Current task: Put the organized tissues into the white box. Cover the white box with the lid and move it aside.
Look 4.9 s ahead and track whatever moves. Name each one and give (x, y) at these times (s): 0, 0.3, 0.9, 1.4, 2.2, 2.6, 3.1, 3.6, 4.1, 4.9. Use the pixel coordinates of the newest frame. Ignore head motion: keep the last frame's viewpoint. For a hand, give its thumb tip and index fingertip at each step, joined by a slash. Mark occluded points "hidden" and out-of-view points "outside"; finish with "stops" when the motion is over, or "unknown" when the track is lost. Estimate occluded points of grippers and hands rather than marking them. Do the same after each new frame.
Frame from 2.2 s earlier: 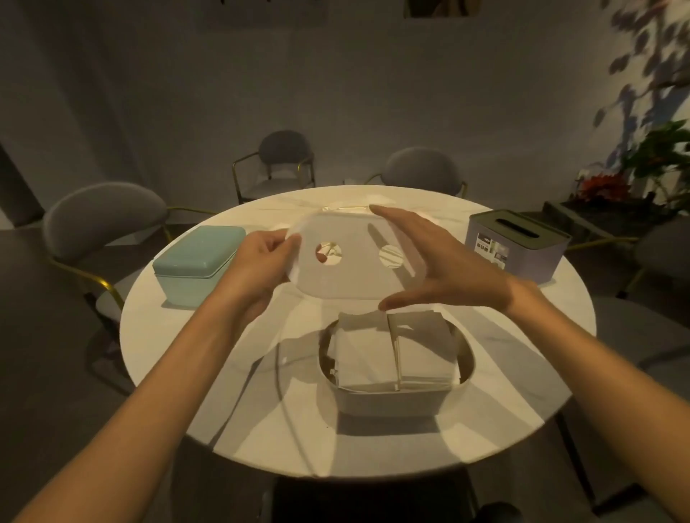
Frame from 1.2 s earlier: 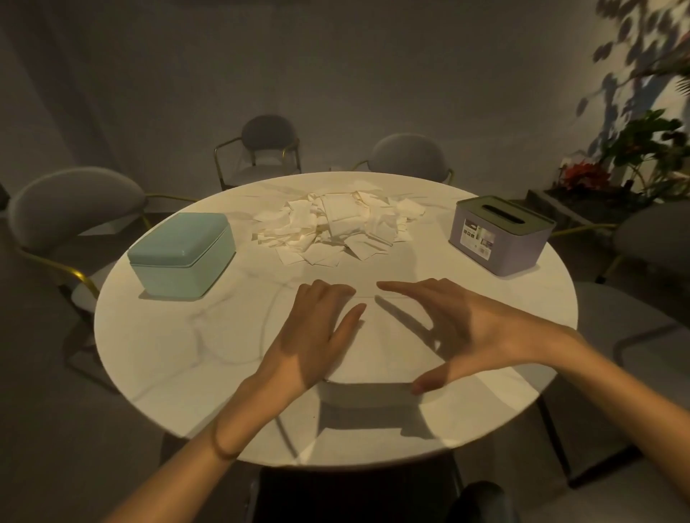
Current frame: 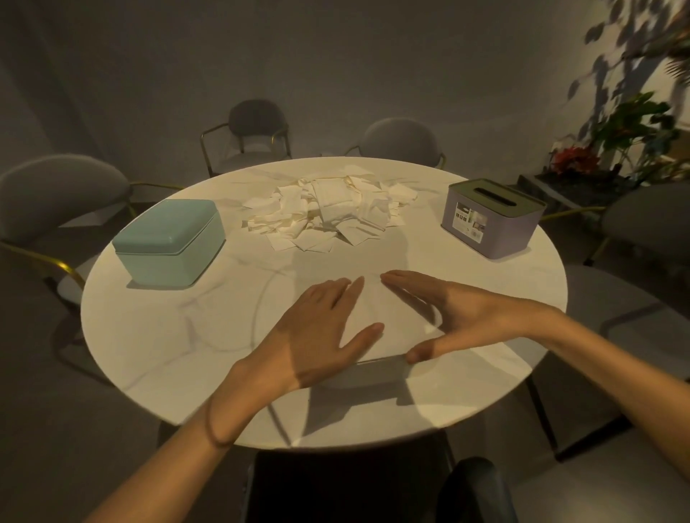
white box lid: (372, 324) (368, 321) (375, 321) (377, 320) (431, 266) (421, 267) (434, 267) (480, 205) stops
white oval box: (369, 373) (367, 369) (376, 368) (379, 369) (426, 302) (418, 304) (398, 309) (475, 231) stops
purple box: (489, 224) (489, 224) (489, 224) (489, 224) (477, 222) (380, 204) (292, 229) (312, 264) (354, 277) (326, 265)
green slotted lid: (496, 197) (496, 197) (496, 197) (496, 197) (489, 190) (380, 162) (285, 193) (311, 224) (348, 233) (432, 234)
left hand: (379, 326)/(361, 276) (384, 336)/(373, 279) (390, 338)/(372, 281) (390, 342)/(374, 280) (434, 264)/(424, 231) (341, 170)/(343, 185) (259, 213)/(260, 228) (273, 229)/(285, 245) (336, 262)/(306, 237) (317, 282)/(289, 236)
right hand: (409, 353)/(383, 279) (394, 316)/(384, 275) (400, 311)/(386, 278) (400, 302)/(387, 273) (477, 225)/(483, 201) (398, 211)/(380, 172) (350, 277)/(385, 258) (439, 241)/(447, 212) (344, 224)/(347, 228) (418, 202)/(425, 208)

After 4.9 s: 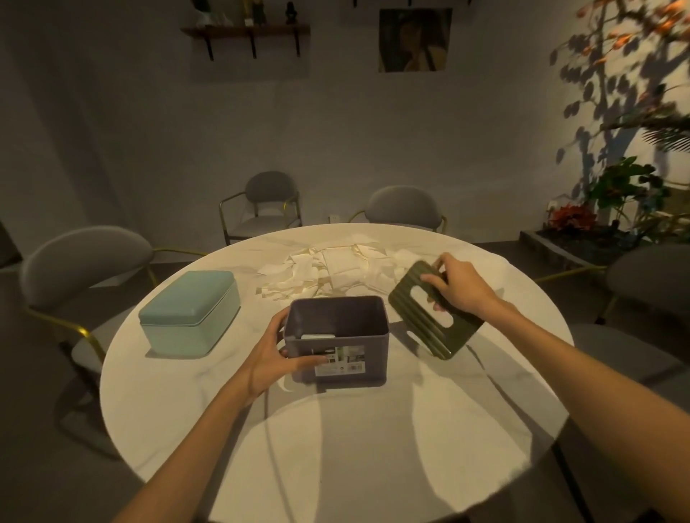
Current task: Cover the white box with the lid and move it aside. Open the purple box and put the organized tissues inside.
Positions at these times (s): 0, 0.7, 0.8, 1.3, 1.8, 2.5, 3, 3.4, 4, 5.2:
purple box: (337, 342) (338, 339) (353, 338) stops
green slotted lid: (434, 310) (458, 331) (465, 324) (417, 296) stops
stack of white tissues: hidden hidden (343, 264) (343, 264) (339, 265) (327, 278) (324, 296) (324, 296) (324, 305) (316, 304)
left hand: (328, 354)/(301, 306) (274, 301)/(307, 307) (275, 299)/(310, 307) (300, 282)/(342, 318) (281, 274)/(315, 288) (294, 273)/(319, 282) (309, 280)/(340, 290) (317, 292)/(331, 288) (311, 285)/(335, 296) (305, 286)/(323, 284)
right hand: (422, 273)/(428, 277) (417, 331)/(415, 314) (427, 325)/(425, 310) (354, 286)/(350, 265) (352, 276)/(338, 263) (332, 257)/(327, 260) (328, 273)/(326, 268) (328, 271)/(322, 269) (326, 277)/(325, 271) (319, 269)/(317, 271)

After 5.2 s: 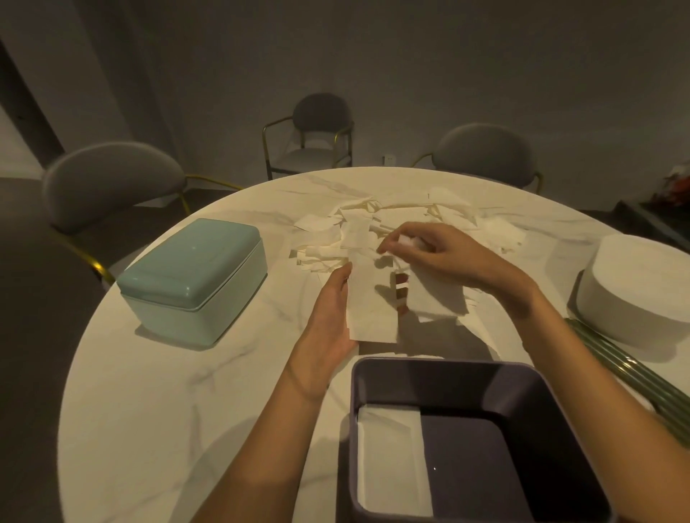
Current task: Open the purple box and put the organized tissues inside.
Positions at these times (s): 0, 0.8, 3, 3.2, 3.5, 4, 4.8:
stack of white tissues: (373, 298) (380, 297) (388, 313) (378, 303) (374, 302) (372, 301) (385, 304)
folded white tissues: hidden hidden hidden (449, 254) (444, 258) (472, 240) (392, 280)
left hand: (359, 265)/(387, 266) (369, 260)/(402, 276) unknown
right hand: (386, 246)/(381, 246) (387, 253)/(388, 245) (386, 277)/(386, 259) (426, 262)/(433, 228) (449, 285)/(452, 235) (485, 230)/(482, 213) (389, 275)/(399, 270)

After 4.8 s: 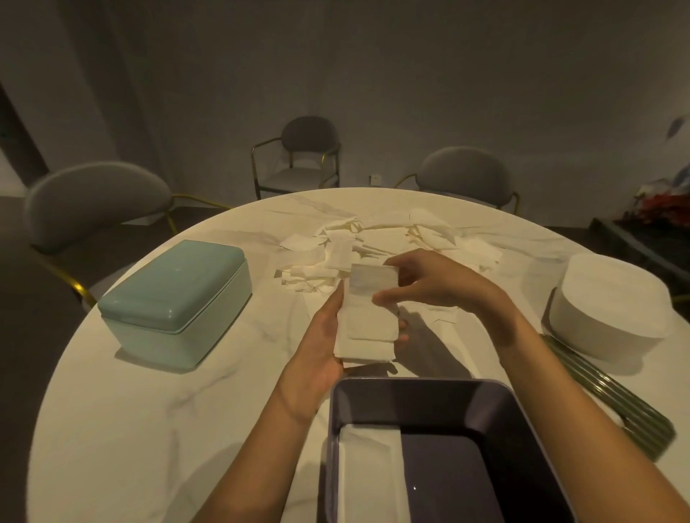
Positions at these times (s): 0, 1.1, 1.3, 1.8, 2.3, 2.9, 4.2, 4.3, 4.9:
stack of white tissues: (367, 324) (366, 326) (381, 326) (400, 330) (393, 332) (397, 342) (380, 467) (384, 462) (373, 473)
left hand: (352, 282)/(386, 297) (344, 270)/(397, 298) (396, 296)/(395, 303) (382, 295)/(385, 304) (370, 295)/(377, 299) (388, 342)/(381, 323) (374, 449)/(375, 434) (377, 451)/(379, 435) (364, 344)/(363, 346)
right hand: (370, 296)/(380, 291) (364, 305)/(364, 275) (388, 309)/(387, 295) (400, 343)/(406, 288) (397, 335)/(392, 299) (417, 345)/(415, 320) (380, 462)/(398, 467) (377, 448)/(402, 458) (430, 361)/(432, 381)

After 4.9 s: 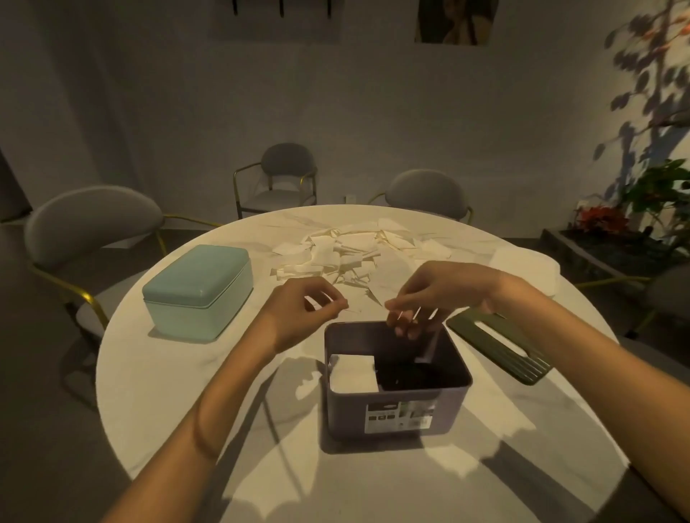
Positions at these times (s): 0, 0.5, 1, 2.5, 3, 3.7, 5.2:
stack of white tissues: hidden (397, 270) (391, 286) (364, 287) (363, 296) (362, 293) (334, 291)
left hand: (345, 298)/(344, 301) (341, 277)/(344, 284) (338, 272)/(345, 278) (353, 269)/(381, 283) (353, 273)/(370, 293) (365, 269)/(379, 291) (318, 264)/(355, 283)
right hand: (387, 303)/(390, 319) (387, 291)/(384, 253) (390, 289)/(388, 270) (369, 260)/(369, 252) (363, 275)/(367, 262) (366, 264)/(366, 264) (371, 208)/(368, 204)

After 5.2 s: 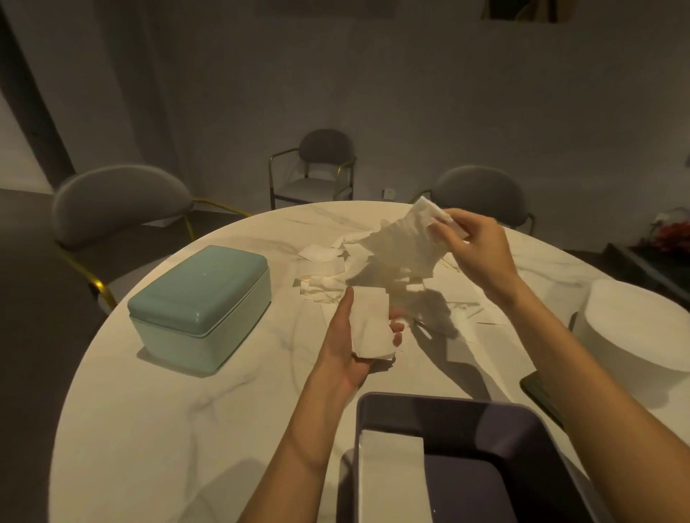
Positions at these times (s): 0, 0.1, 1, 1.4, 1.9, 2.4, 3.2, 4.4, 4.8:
stack of white tissues: (371, 324) (373, 326) (396, 352) (392, 350) (384, 332) (387, 331) (373, 334) (387, 336) (395, 339)
crumpled white tissue: (408, 242) (406, 248) (423, 307) (421, 300) (397, 308) (393, 312) hidden hidden hidden
left hand: (353, 286)/(398, 314) (354, 288)/(400, 314) (403, 327)/(417, 328) (404, 318)/(420, 322) (395, 317)/(409, 308) (393, 312)/(401, 300) (384, 304)/(397, 314) (381, 298)/(405, 312) (395, 283)/(418, 310)
right hand: (431, 218)/(427, 212) (441, 218)/(433, 217) (435, 267)/(428, 271) (458, 262)/(445, 262) (451, 277)/(446, 273) (410, 290)/(412, 283) (430, 315)/(410, 303) (403, 300)/(399, 296) (394, 304)/(400, 289)

